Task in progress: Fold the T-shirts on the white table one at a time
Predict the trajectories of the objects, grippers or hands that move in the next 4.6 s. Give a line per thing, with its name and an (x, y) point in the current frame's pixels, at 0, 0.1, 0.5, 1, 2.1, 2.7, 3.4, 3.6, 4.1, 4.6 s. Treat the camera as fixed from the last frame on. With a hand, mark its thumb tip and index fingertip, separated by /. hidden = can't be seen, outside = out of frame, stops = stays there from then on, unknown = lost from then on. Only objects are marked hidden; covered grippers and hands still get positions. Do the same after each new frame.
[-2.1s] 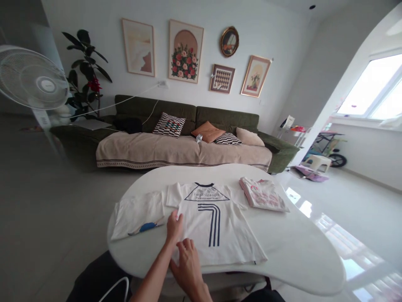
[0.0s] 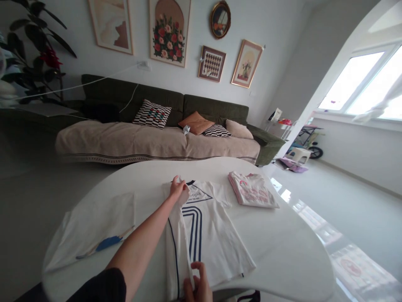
white number 7 T-shirt with navy trim: (200, 231) (200, 230) (197, 231) (195, 233) (195, 231) (184, 232) (181, 229) (180, 233) stops
left hand: (184, 182)/(179, 177) (183, 182)/(179, 177) (182, 207)/(179, 196) (181, 206)/(179, 195) (187, 255)/(184, 232) (184, 253)/(185, 232) (181, 255)/(181, 233) (171, 264)/(176, 243) outside/(182, 267) outside/(183, 269)

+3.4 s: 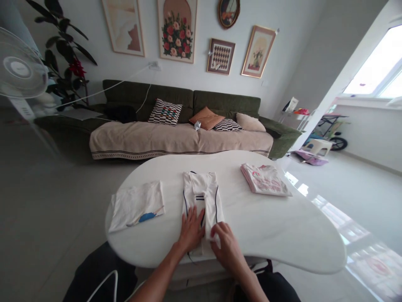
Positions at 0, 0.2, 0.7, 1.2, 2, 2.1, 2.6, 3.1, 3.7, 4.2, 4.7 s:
white number 7 T-shirt with navy trim: (202, 208) (202, 211) (201, 210) (201, 210) (203, 216) (203, 219) (207, 209) (205, 208) (203, 210) stops
left hand: (204, 228)/(202, 212) (197, 233)/(198, 219) (198, 264)/(206, 235) (200, 266)/(206, 236) (182, 266)/(204, 242) (181, 280)/(204, 255) (198, 192)/(198, 192) (191, 189)/(191, 189) (200, 203)/(197, 191) (188, 219)/(187, 210) (184, 221)/(182, 212)
right hand: (218, 243)/(214, 240) (213, 243)/(209, 235) (224, 263)/(212, 243) (226, 254)/(214, 240) (225, 266)/(208, 245) (226, 278)/(207, 258) (219, 194)/(218, 192) (217, 188)/(217, 189) (207, 199)/(211, 189) unknown

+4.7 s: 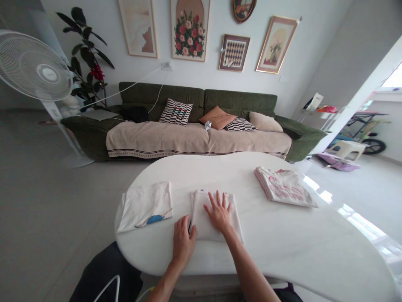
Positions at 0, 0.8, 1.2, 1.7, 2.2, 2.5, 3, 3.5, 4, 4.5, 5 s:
white number 7 T-shirt with navy trim: (214, 216) (219, 224) (217, 210) (228, 232) (229, 227) (227, 228) (229, 231) (234, 228) (279, 216) (293, 183) (293, 184)
left hand: (193, 227)/(192, 217) (211, 249)/(211, 232) (186, 218)/(191, 218) (204, 216)/(204, 217) (210, 206)/(206, 195) (222, 217)/(218, 203) (207, 242)/(206, 226) (217, 222)/(216, 222) (253, 210)/(250, 198) (280, 189)/(269, 182) (245, 200)/(241, 191)
right hand: (207, 208)/(211, 196) (197, 221)/(196, 214) (237, 199)/(229, 202) (245, 212)/(244, 217) (247, 208)/(250, 201) (231, 217)/(233, 204) (249, 254)/(251, 237) (250, 233)/(250, 232) (290, 216)/(283, 212) (306, 188)/(307, 182) (277, 194)/(277, 188)

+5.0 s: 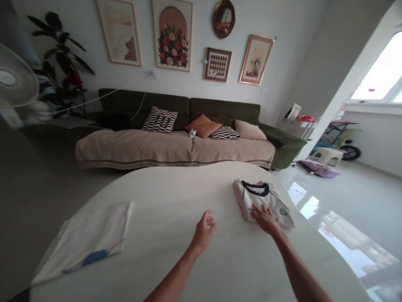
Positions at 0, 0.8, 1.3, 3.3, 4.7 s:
white T-shirt with blue print: (89, 238) (107, 241) (145, 278) hidden (171, 247)
left hand: (213, 224)/(211, 212) (124, 259)/(128, 258) outside (56, 274)/(96, 254) (155, 249)/(162, 235)
right hand: (252, 213)/(252, 205) (173, 299)/(174, 281) (174, 290)/(175, 271) unknown

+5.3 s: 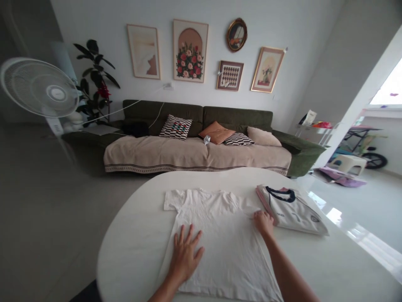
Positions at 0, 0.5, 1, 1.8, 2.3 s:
white T-shirt with blue print: (220, 242) (217, 236) (212, 232) stops
right hand: (258, 214)/(257, 214) (255, 208)/(255, 200) (225, 197)/(225, 193) (185, 202)/(193, 193) (228, 243)/(234, 227)

